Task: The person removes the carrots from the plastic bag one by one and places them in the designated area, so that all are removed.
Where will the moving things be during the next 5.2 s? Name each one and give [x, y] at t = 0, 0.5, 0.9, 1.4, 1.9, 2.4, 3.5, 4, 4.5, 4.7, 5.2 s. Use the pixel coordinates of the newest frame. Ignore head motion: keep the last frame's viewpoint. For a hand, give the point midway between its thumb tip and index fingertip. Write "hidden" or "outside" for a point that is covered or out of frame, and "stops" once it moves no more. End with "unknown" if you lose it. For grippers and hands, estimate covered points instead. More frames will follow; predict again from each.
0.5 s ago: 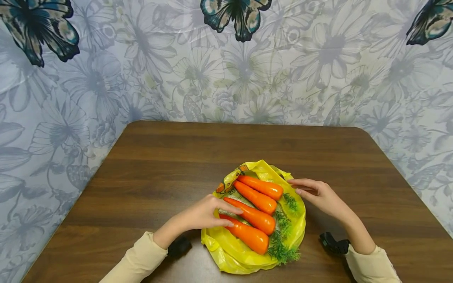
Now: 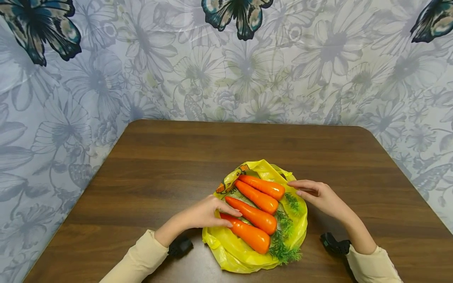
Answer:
orange carrot with green top: [248, 234] [248, 234] [248, 234] [248, 234] [248, 233] [249, 235] [251, 231] [252, 220] [241, 199] [231, 186] [199, 158]
left hand: [237, 224] [235, 224] [235, 223] [234, 223] [233, 224] [233, 226] [234, 220] [232, 209] [221, 191] [212, 181] [181, 161]

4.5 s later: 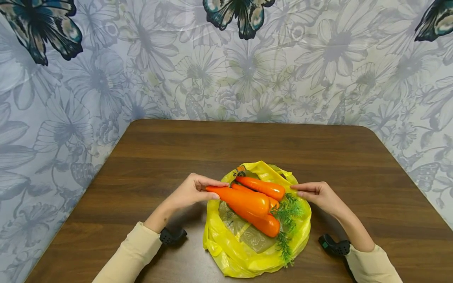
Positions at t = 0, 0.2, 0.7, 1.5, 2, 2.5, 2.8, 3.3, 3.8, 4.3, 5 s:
orange carrot with green top: [242, 200] [232, 186] [200, 158] [166, 151] [164, 154] [163, 156] stops
left hand: [222, 191] [213, 181] [182, 161] [150, 157] [147, 159] [146, 162] [146, 163] [147, 164] [140, 159] [170, 151] [235, 191]

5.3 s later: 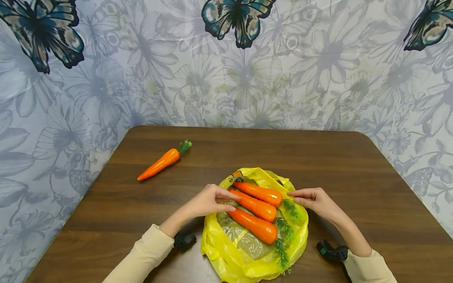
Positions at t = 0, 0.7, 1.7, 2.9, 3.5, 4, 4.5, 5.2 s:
orange carrot with green top: [253, 225] [253, 225] [257, 228] [251, 224] [243, 202] [211, 167] [187, 166] [174, 168]
left hand: [238, 206] [237, 215] [236, 217] [230, 206] [215, 190] [185, 168] [163, 169] [152, 174]

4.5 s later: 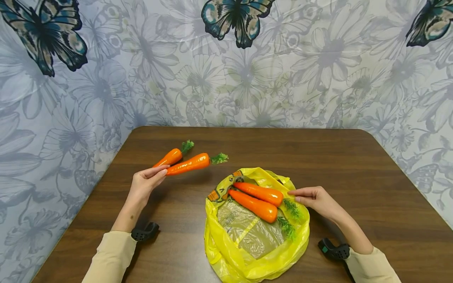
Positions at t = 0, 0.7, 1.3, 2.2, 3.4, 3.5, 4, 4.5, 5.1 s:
orange carrot with green top: [189, 165] [176, 167] stops
left hand: [165, 169] [155, 173] [155, 179] [152, 179] [191, 172] [203, 174] [239, 192] [236, 195] [236, 198]

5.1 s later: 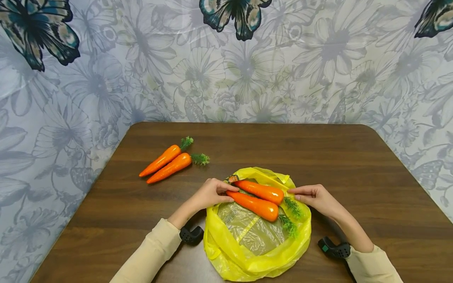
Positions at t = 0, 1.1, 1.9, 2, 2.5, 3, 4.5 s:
orange carrot with green top: [256, 206] [255, 207] [256, 207] [255, 206] [242, 186] [212, 168] [183, 175]
left hand: [237, 196] [234, 198] [233, 197] [232, 196] [216, 184] [187, 176] [160, 185]

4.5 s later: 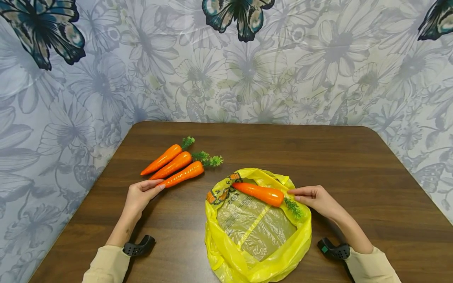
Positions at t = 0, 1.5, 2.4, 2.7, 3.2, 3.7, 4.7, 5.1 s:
left hand: [161, 184] [161, 185] [173, 176] [197, 170] [241, 184] [242, 188] [239, 194] [238, 193]

